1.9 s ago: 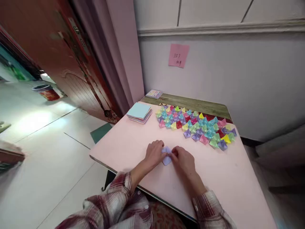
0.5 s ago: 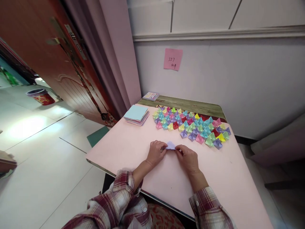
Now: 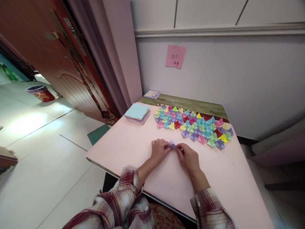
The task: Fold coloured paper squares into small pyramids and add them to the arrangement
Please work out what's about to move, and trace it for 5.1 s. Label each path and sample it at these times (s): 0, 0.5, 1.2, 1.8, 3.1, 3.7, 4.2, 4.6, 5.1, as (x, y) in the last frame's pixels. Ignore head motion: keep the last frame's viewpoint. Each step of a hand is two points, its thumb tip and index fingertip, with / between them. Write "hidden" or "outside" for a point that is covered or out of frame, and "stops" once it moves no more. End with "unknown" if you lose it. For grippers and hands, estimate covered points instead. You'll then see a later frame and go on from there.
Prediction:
lavender folded paper: (173, 146) (172, 145) (171, 145) (172, 144) (168, 145) (169, 146) (177, 129) (172, 128) (173, 131)
left hand: (172, 148)/(171, 148) (170, 148)/(171, 148) (167, 145)/(167, 147) (170, 148)/(171, 150) (164, 156)/(171, 150) (161, 152)/(165, 147) (177, 130)/(175, 133) (173, 128)/(173, 131) (173, 128)/(170, 132)
right hand: (178, 149)/(177, 147) (177, 148)/(176, 149) (177, 146)/(177, 148) (175, 149)/(172, 150) (172, 145)/(172, 144) (172, 145)/(176, 147) (180, 129)/(181, 133) (174, 130)/(174, 131) (176, 130)/(176, 136)

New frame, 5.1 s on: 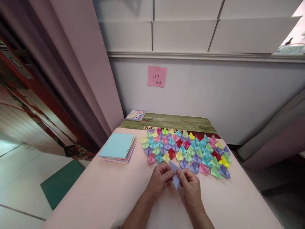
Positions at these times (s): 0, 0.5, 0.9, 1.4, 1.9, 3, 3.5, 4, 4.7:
lavender folded paper: (175, 174) (172, 169) (177, 172) (178, 174) (176, 174) (172, 168) stops
left hand: (175, 170)/(171, 176) (171, 166)/(166, 172) (174, 168)/(174, 174) (177, 171)/(175, 174) (173, 168)/(175, 174) (171, 172)/(173, 173) (172, 174)/(174, 165) (170, 169)/(175, 161) (171, 166)/(169, 166)
right hand: (178, 171)/(179, 180) (182, 171)/(183, 169) (183, 169)/(182, 169) (181, 170)/(179, 171) (179, 170)/(178, 170) (175, 177)/(175, 170) (181, 176)/(178, 168) (182, 174)/(179, 169) (177, 175)/(176, 167)

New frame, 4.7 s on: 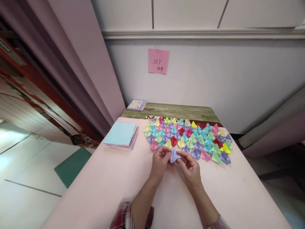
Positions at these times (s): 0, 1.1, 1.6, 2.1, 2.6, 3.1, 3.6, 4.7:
left hand: (173, 152)/(170, 152) (176, 158)/(177, 157) (178, 157)/(174, 148) (176, 156)/(175, 149) (177, 156)/(176, 159) (178, 157)/(174, 159) (175, 155)/(173, 155) (174, 153)/(172, 153)
right hand: (178, 160)/(178, 153) (179, 160)/(179, 158) (182, 157)/(181, 157) (181, 157)/(181, 156) (182, 157)/(183, 157) (181, 156)/(185, 153) (180, 155)/(180, 154) (179, 156)/(179, 155)

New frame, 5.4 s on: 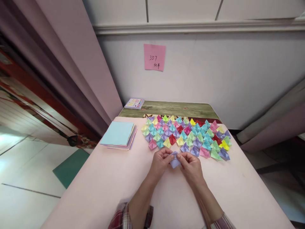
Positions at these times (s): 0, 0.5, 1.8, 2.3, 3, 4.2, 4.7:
lavender folded paper: (175, 160) (178, 162) (174, 152) (176, 153) (176, 152) (179, 159) (176, 155)
left hand: (176, 155)/(173, 156) (178, 157)/(176, 158) (173, 152)/(173, 156) (175, 154)/(174, 151) (175, 153)/(174, 146) (175, 153)/(174, 151) (181, 159)/(178, 163)
right hand: (178, 155)/(178, 159) (180, 154)/(179, 157) (179, 154)/(180, 150) (179, 156)/(181, 152) (180, 153)/(182, 150) (180, 154)/(180, 159) (180, 154)/(179, 156)

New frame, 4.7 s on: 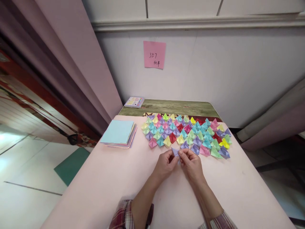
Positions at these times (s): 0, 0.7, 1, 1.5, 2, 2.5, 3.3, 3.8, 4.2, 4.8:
lavender folded paper: (176, 153) (174, 160) (173, 160) (175, 154) (177, 152) (176, 153) (175, 154) (174, 154) (174, 153) (176, 155)
left hand: (181, 157)/(178, 161) (176, 152)/(171, 160) (173, 151)/(170, 160) (168, 146)/(170, 154) (172, 150)/(174, 154) (180, 157)/(176, 155) (176, 153)/(174, 155) (176, 154)/(171, 149) (178, 155)/(176, 157) (176, 154)/(178, 158)

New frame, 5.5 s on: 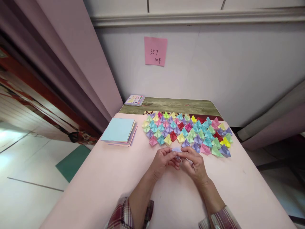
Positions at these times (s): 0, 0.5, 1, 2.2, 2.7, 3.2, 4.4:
left hand: (177, 153)/(179, 156) (180, 156)/(179, 156) (179, 154)/(178, 154) (178, 154)/(176, 153) (180, 154)/(176, 153) (176, 152)/(176, 160) (172, 146)/(171, 148)
right hand: (184, 159)/(176, 153) (179, 155)/(175, 148) (178, 154)/(175, 149) (179, 154)/(177, 152) (180, 153)/(179, 154) (178, 154)/(178, 158) (175, 155)/(179, 143)

